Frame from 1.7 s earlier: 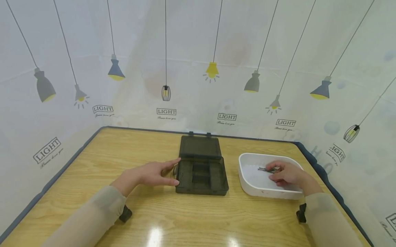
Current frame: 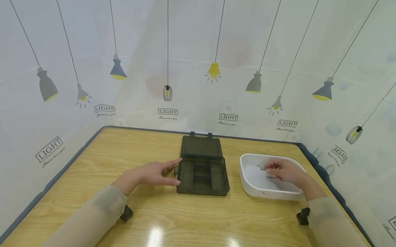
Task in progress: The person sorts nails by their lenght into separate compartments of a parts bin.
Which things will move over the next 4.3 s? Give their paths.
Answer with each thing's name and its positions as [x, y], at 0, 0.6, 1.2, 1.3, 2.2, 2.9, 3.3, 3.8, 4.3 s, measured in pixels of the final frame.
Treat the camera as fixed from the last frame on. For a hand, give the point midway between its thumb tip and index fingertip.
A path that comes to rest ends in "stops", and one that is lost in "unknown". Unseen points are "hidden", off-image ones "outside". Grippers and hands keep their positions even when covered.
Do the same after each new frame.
long silver nail: [263, 169] [251, 160] [239, 155] [236, 155] [205, 162] [194, 171] [193, 173] [183, 182] [183, 182]
right hand: [262, 168] [250, 161] [237, 158] [234, 158] [206, 161] [195, 167] [196, 167] [213, 161] [248, 161]

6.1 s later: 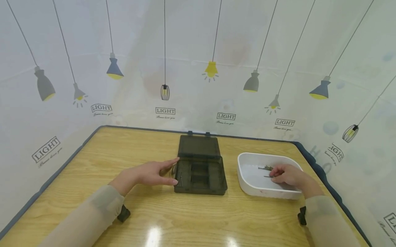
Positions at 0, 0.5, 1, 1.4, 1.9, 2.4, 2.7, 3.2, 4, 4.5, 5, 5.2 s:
long silver nail: [269, 176] [269, 178] [270, 178] [269, 175] [257, 162] [240, 155] [227, 155] [208, 158] [190, 172] [182, 179] stops
right hand: [268, 175] [269, 176] [269, 176] [267, 174] [255, 163] [238, 157] [226, 157] [207, 160] [191, 167] [201, 164] [237, 157] [251, 159]

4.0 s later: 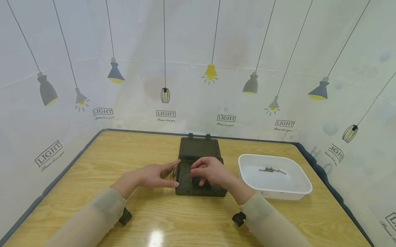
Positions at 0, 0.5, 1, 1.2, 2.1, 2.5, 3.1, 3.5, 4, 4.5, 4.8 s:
long silver nail: [191, 174] [183, 180] stops
long silver nail: [264, 170] [264, 170] hidden hidden [264, 170] [264, 171] [267, 177] [267, 179] [266, 179] [263, 173] [256, 164]
right hand: [192, 168] [202, 166] [237, 159] [251, 161] [263, 173] [264, 173] [264, 176] [264, 176] [264, 176] [261, 174] [254, 165]

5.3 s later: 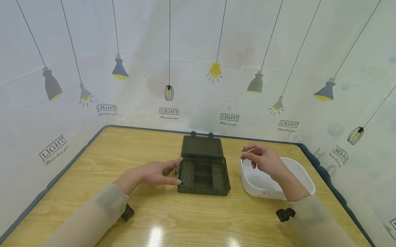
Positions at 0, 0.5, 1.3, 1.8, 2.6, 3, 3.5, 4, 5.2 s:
long silver nail: [243, 155] [214, 160] [194, 169] [184, 180] hidden hidden hidden hidden hidden
short brass-colored nail: hidden [285, 172] [285, 172] [285, 172] hidden hidden [279, 171] [265, 170] [262, 169]
right hand: [241, 151] [216, 154] [195, 162] [201, 160] [264, 158] [276, 164] [275, 167] [262, 170] [260, 169]

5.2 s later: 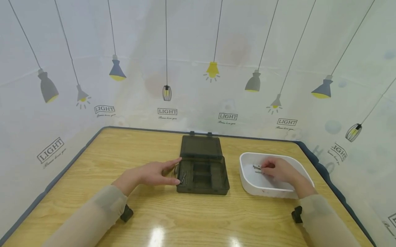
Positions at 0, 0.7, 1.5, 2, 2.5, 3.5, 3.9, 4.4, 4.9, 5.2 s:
short brass-colored nail: [261, 168] [250, 159] [224, 163] [217, 178] stops
right hand: [259, 168] [248, 160] [226, 163] [222, 164] [231, 160] [260, 171] stops

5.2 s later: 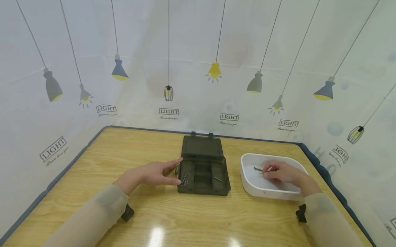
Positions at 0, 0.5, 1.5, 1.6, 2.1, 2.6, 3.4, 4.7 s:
short brass-colored nail: [262, 173] [260, 168] [245, 158] [242, 159] [232, 162] [225, 165] [215, 177] [215, 177]
right hand: [261, 173] [258, 165] [243, 157] [240, 155] [230, 156] [224, 161] [229, 159] [265, 171]

